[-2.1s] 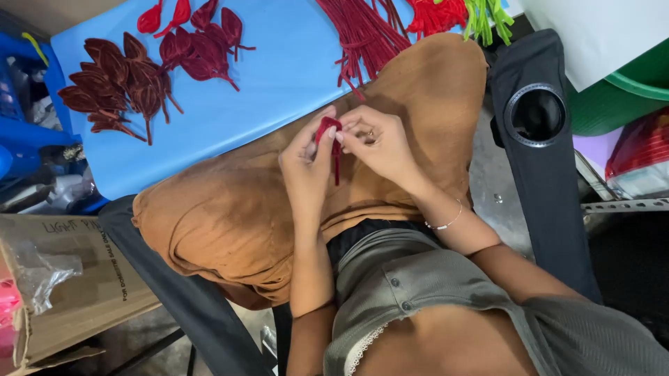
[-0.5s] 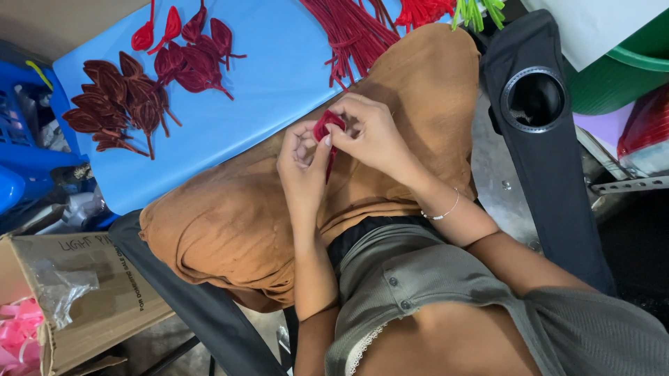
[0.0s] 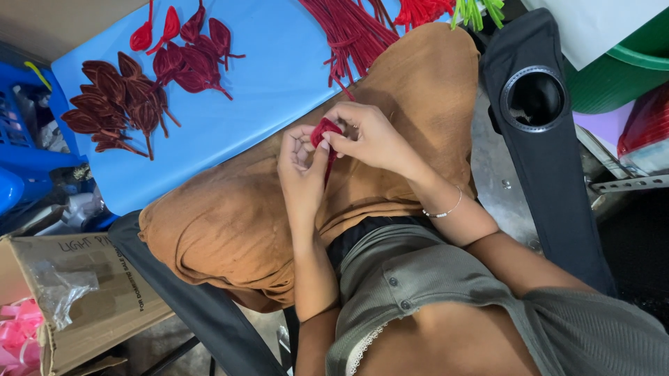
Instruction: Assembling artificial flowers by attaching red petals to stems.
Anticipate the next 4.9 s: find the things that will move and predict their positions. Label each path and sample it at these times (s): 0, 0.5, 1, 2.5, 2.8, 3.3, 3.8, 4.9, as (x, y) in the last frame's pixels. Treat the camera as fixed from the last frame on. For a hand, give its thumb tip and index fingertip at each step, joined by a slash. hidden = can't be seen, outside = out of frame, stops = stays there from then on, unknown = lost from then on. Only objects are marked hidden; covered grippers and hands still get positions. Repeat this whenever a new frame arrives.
dark red pipe-cleaner petal: (326, 134) (320, 128) (297, 120) (288, 121) (292, 120) (296, 133) (294, 139) (333, 140)
left hand: (325, 142)/(318, 129) (327, 143)/(317, 121) (306, 129)/(285, 114) (299, 129)/(283, 112) (302, 130)/(279, 108) (296, 129)/(293, 114) (298, 130)/(297, 121) (330, 140)/(325, 124)
right hand: (326, 137)/(323, 131) (316, 121)/(308, 118) (320, 160)/(322, 128) (477, 324)/(448, 319) (458, 285)/(438, 284) (449, 214)/(441, 215) (374, 202)/(363, 204) (342, 137)/(343, 128)

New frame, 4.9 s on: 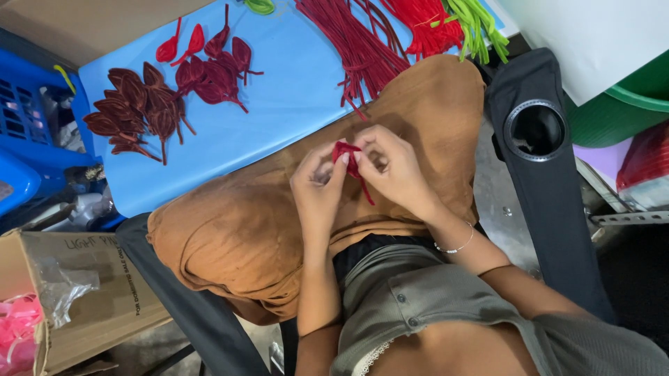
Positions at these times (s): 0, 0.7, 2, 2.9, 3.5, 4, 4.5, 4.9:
dark red pipe-cleaner petal: (346, 157) (353, 159) (345, 151) (348, 155) (353, 147) (360, 136) (363, 134) (346, 160)
left hand: (344, 156)/(340, 141) (338, 157)/(342, 137) (343, 152)/(341, 137) (340, 154)/(342, 138) (354, 166)/(345, 138) (357, 171)/(357, 159) (367, 178)/(363, 162) (351, 175)/(346, 160)
right hand: (355, 154)/(357, 146) (351, 146)/(348, 144) (347, 154)/(353, 146) (351, 152)/(349, 143) (357, 140)/(359, 135) (363, 130)/(366, 120) (366, 130)/(367, 115) (345, 159)/(344, 148)

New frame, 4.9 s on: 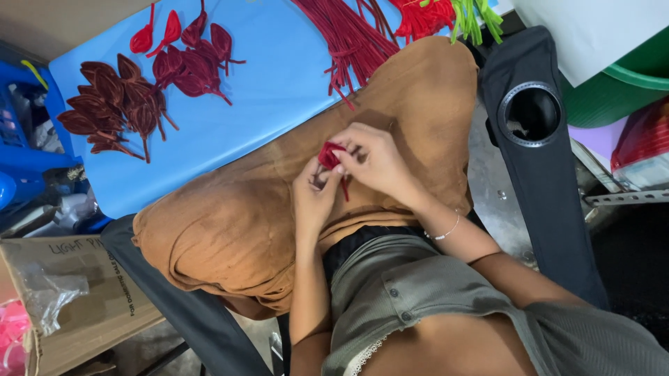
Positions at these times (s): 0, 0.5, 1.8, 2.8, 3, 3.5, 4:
dark red pipe-cleaner petal: (330, 157) (323, 160) (198, 73) (208, 66) stops
left hand: (340, 169)/(334, 153) (335, 172)/(333, 161) (199, 62)/(181, 65) (320, 156)/(314, 132) (326, 158)/(320, 134) (329, 165)/(328, 140) (330, 60)/(328, 35)
right hand: (333, 153)/(331, 141) (315, 160)/(310, 139) (322, 137)/(310, 133) (358, 23)/(355, 18) outside (337, 24)/(339, 22) (328, 24)/(338, 23)

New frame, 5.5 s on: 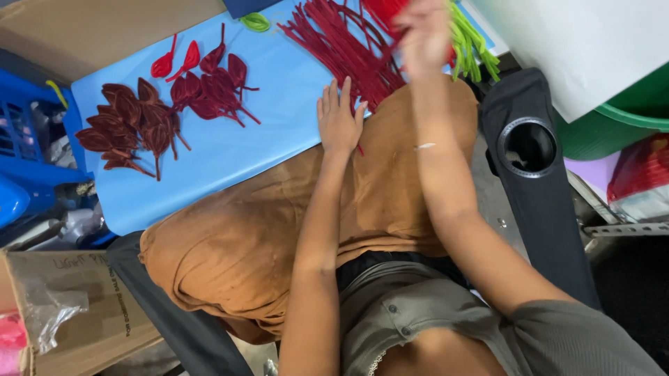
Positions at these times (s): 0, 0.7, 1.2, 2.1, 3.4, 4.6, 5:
dark red pipe cleaner: hidden (326, 187) (326, 198) (317, 266) (314, 214) (305, 222) (298, 224)
dark red pipe cleaner: hidden (338, 196) (343, 208) (318, 246) stops
dark red pipe cleaner: hidden (323, 239) (323, 246) (305, 256) stops
left hand: (364, 101)/(347, 79) (327, 239)/(305, 223) (340, 239)/(341, 226) (293, 237)/(254, 213) (305, 223)/(292, 198) (301, 228)/(298, 210) (295, 221)/(287, 208)
right hand: (432, 6)/(419, 9) (360, 216)/(363, 213) (368, 215)/(365, 216) (348, 275)/(323, 286) (332, 242)/(322, 246) (328, 233)/(329, 244) (320, 241)/(323, 248)

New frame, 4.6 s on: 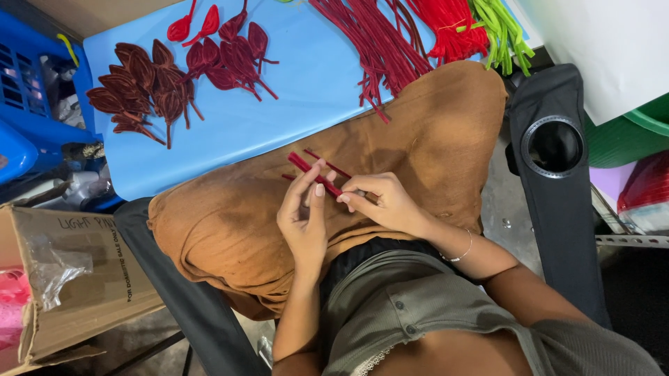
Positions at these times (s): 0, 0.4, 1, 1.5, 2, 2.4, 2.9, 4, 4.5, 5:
dark red pipe cleaner: (322, 181) (314, 183) (300, 181) (314, 183) (307, 185) (313, 190) (308, 187) (312, 186) (327, 193) (331, 195)
left hand: (318, 185)/(317, 166) (311, 181)/(303, 167) (295, 176)/(285, 169) (301, 175)/(280, 166) (290, 180)/(268, 166) (301, 191)/(280, 181) (294, 184)/(275, 173) (303, 182)/(283, 163) (321, 183)/(308, 163) (316, 179)/(317, 163)
right hand: (343, 195)/(343, 206) (335, 202)/(336, 209) (337, 206)/(332, 197) (334, 214)/(338, 205) (342, 195)/(349, 193) (351, 186)/(359, 178) (342, 197)/(346, 181) (346, 202)/(345, 209) (348, 194)/(340, 200) (346, 212)/(334, 210)

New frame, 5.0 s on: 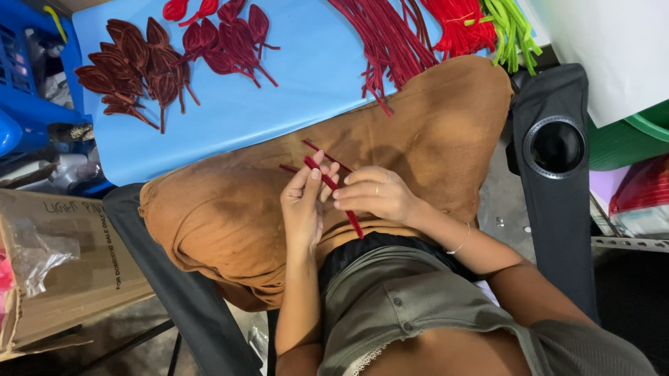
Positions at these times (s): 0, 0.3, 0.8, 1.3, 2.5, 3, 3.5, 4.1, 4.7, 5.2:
dark red pipe cleaner: (331, 187) (325, 176) (325, 175) (338, 179) (333, 184) (333, 179) (337, 168) (296, 180) (302, 179) (289, 179)
dark red pipe cleaner: (348, 170) (348, 170) (348, 170) (348, 170) (348, 170) (348, 170) (348, 170) (349, 167) (345, 180) (337, 215)
left hand: (317, 171)/(318, 154) (319, 172)/(320, 156) (326, 175)/(329, 162) (337, 179)/(336, 180) (336, 183)/(326, 155) (334, 180)/(298, 149) (346, 182)/(355, 174) (305, 185)/(305, 168) (310, 183)/(307, 165) (284, 173)/(292, 166)
right hand: (347, 205)/(335, 202) (332, 193)/(333, 170) (333, 189)/(345, 170) (345, 176)/(348, 178) (343, 199)/(345, 199) (343, 194)/(345, 196) (345, 189)/(348, 192) (345, 178)/(343, 185) (357, 192)/(355, 186) (366, 220)/(347, 228)

